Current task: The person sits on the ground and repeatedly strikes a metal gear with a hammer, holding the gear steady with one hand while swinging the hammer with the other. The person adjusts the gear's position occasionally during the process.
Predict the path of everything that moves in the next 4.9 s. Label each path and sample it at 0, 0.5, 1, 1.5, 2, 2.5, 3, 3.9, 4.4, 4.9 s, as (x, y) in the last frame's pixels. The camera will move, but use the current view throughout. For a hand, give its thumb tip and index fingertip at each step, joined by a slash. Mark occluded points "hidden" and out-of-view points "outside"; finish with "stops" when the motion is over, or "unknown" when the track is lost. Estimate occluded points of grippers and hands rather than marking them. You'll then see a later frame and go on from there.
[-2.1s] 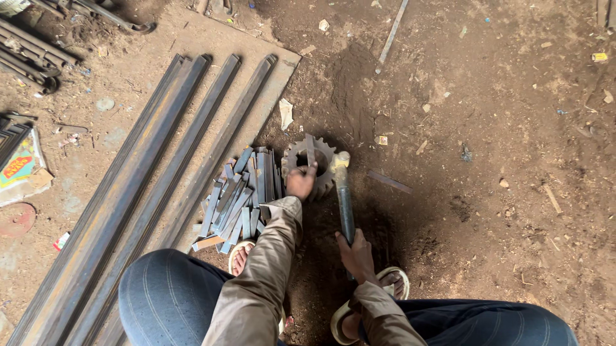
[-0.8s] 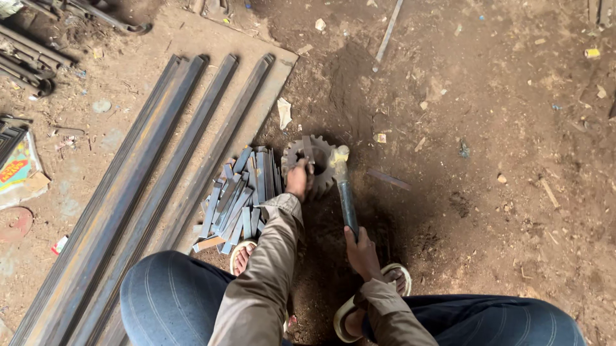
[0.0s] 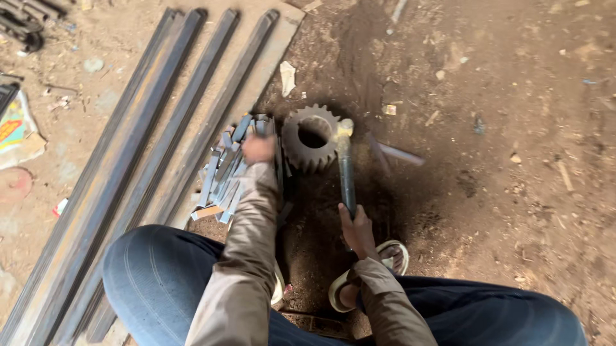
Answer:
short flat steel strip: hidden hidden hidden (299, 130) (313, 134) (312, 140) (319, 120) (294, 130) (301, 127) (301, 131)
left hand: (276, 132)/(259, 138) (290, 186)/(274, 191) (266, 177)/(253, 179) (283, 136)/(279, 136) (305, 146)/(313, 152) (313, 126)/(323, 133) (318, 136)/(320, 134) (295, 152)/(279, 155) (303, 136)/(303, 139) (302, 156)/(293, 153)
right hand: (341, 205)/(346, 218) (337, 204)/(341, 216) (338, 199)/(342, 210) (346, 196)/(353, 208) (342, 213)/(345, 224) stops

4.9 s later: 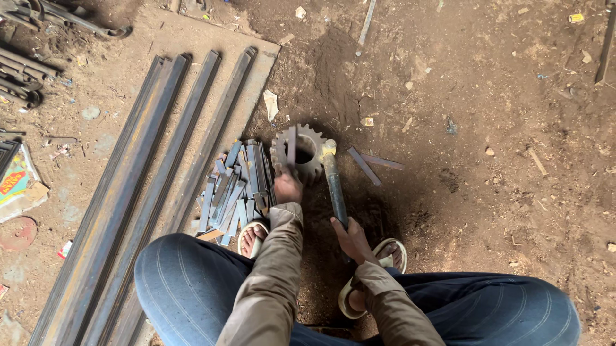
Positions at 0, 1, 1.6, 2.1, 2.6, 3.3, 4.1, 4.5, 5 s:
ball-peen hammer with dark handle: (336, 192) (338, 195) (357, 183) (351, 158) (330, 178) (344, 186) stops
short flat steel strip: (292, 148) (296, 147) (302, 145) (300, 153) (305, 154) (299, 151) (305, 147) (304, 148) (289, 148)
left hand: (295, 171)/(286, 169) (293, 172)/(298, 185) (303, 171)/(300, 173) (304, 177)/(300, 182) (303, 179)/(300, 188) (291, 146)/(302, 157) (315, 177)/(291, 174) (304, 171)/(308, 174) (286, 171)/(296, 177)
right hand: (334, 220)/(341, 230) (336, 223)/(347, 232) (336, 210)/(344, 207) (336, 205)/(344, 196) (328, 208)/(339, 207) (337, 217)/(347, 222) stops

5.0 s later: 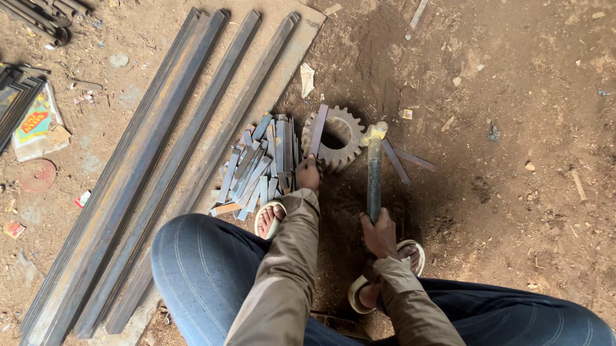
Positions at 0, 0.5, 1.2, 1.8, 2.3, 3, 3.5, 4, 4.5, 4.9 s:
ball-peen hammer with dark handle: (374, 180) (373, 163) (389, 104) (369, 179) (367, 187) stops
short flat steel strip: (318, 130) (320, 128) (319, 139) (318, 141) (333, 96) (319, 139) (317, 133) (316, 137) (324, 126) (318, 129)
left hand: (311, 154)/(320, 162) (319, 151)/(326, 162) (318, 165)/(323, 181) (323, 163)/(318, 163) (308, 114)/(320, 110) (314, 145)/(325, 144) (312, 143)/(316, 141) (316, 162)/(308, 160) (328, 139)/(325, 135) (323, 153)/(319, 153)
right hand: (362, 213)/(369, 219) (356, 204)/(360, 200) (365, 175)/(367, 158) (367, 215)/(372, 223) (367, 232)/(379, 232) (364, 230)/(374, 233) (356, 227)/(368, 232) (359, 225)/(370, 226) (357, 224)/(368, 226) (358, 225)/(362, 226)

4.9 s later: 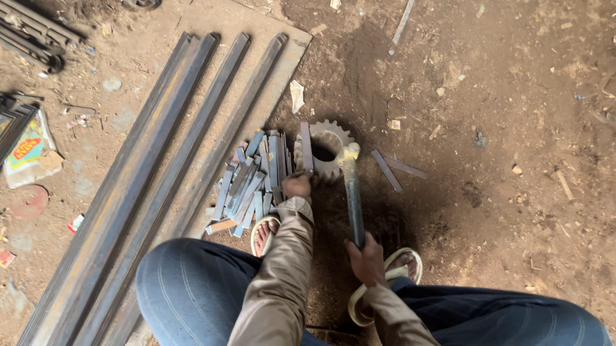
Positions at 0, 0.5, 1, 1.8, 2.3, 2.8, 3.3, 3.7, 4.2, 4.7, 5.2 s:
ball-peen hammer with dark handle: (354, 202) (378, 199) (391, 132) (358, 202) (361, 202) (355, 202) (392, 197) (377, 185) (347, 179) (363, 189) (362, 193)
short flat steel strip: (306, 146) (313, 145) (311, 156) (304, 158) (313, 151) (315, 142) (328, 141) (326, 147) (324, 156) (322, 147) (323, 139)
left hand: (312, 169)/(308, 169) (316, 168)/(312, 180) (315, 177)/(317, 193) (306, 174)/(302, 182) (305, 155)/(325, 166) (320, 162)/(316, 166) (326, 169)/(322, 179) (322, 176)/(320, 186) (323, 180)/(318, 186) (315, 148)/(324, 163) (329, 149)/(325, 152)
right hand: (347, 239)/(352, 239) (346, 221)/(348, 219) (353, 196)/(358, 191) (356, 241)/(367, 246) (355, 234)/(360, 243) (352, 241)/(361, 241) (365, 233)/(379, 233) (364, 228)/(370, 226) (344, 211)/(355, 211) (359, 224)/(367, 232) (356, 228)/(363, 232)

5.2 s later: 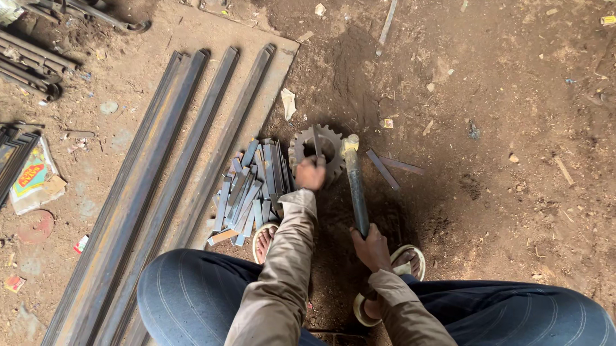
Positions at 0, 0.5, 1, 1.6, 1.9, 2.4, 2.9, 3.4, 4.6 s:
ball-peen hammer with dark handle: (357, 194) (355, 195) (353, 193) (353, 195) (352, 196) (353, 198) (360, 198) (364, 162) (354, 200)
short flat steel strip: (317, 143) (311, 146) (292, 118) (314, 147) (314, 150) (304, 156) (307, 160) (303, 163) (306, 156)
left hand: (322, 153)/(319, 156) (310, 150)/(310, 155) (297, 138)/(309, 140) (317, 161)/(306, 162) (318, 151)/(316, 158) (288, 181)/(284, 176) (299, 176)/(302, 184) (300, 182)/(296, 192) (305, 164)/(311, 175)
right hand: (352, 229)/(360, 233) (349, 231)/(357, 236) (348, 230)/(357, 234) (347, 233)/(357, 236) (348, 234)/(357, 236) (345, 235)/(355, 240) (355, 229)/(362, 236) (347, 219)/(374, 197) (352, 232)/(364, 210)

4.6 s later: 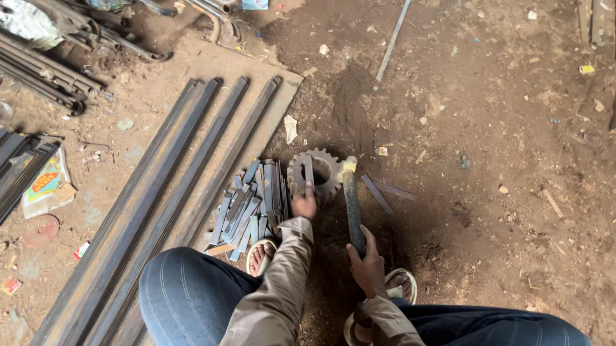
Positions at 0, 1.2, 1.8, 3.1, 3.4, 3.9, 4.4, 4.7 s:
ball-peen hammer with dark handle: (352, 213) (339, 208) (352, 214) (348, 214) (350, 210) (351, 212) stops
short flat steel strip: (309, 174) (322, 184) (311, 170) (409, 208) stops
short flat steel strip: hidden hidden hidden hidden hidden (288, 149) (295, 169) (300, 166)
left hand: (308, 179)/(313, 191) (320, 196)/(314, 202) (307, 173)/(314, 185) (302, 241)/(297, 227) (299, 236)/(294, 228) (278, 177)/(277, 175) (294, 185)/(299, 186) (298, 171)/(303, 169)
right hand: (349, 244)/(361, 224) (341, 240)/(350, 236) (349, 251)/(361, 251) (341, 250)/(353, 252) (340, 245)/(351, 248) (341, 247)/(348, 251) (337, 253)/(348, 253) (338, 252)/(351, 249)

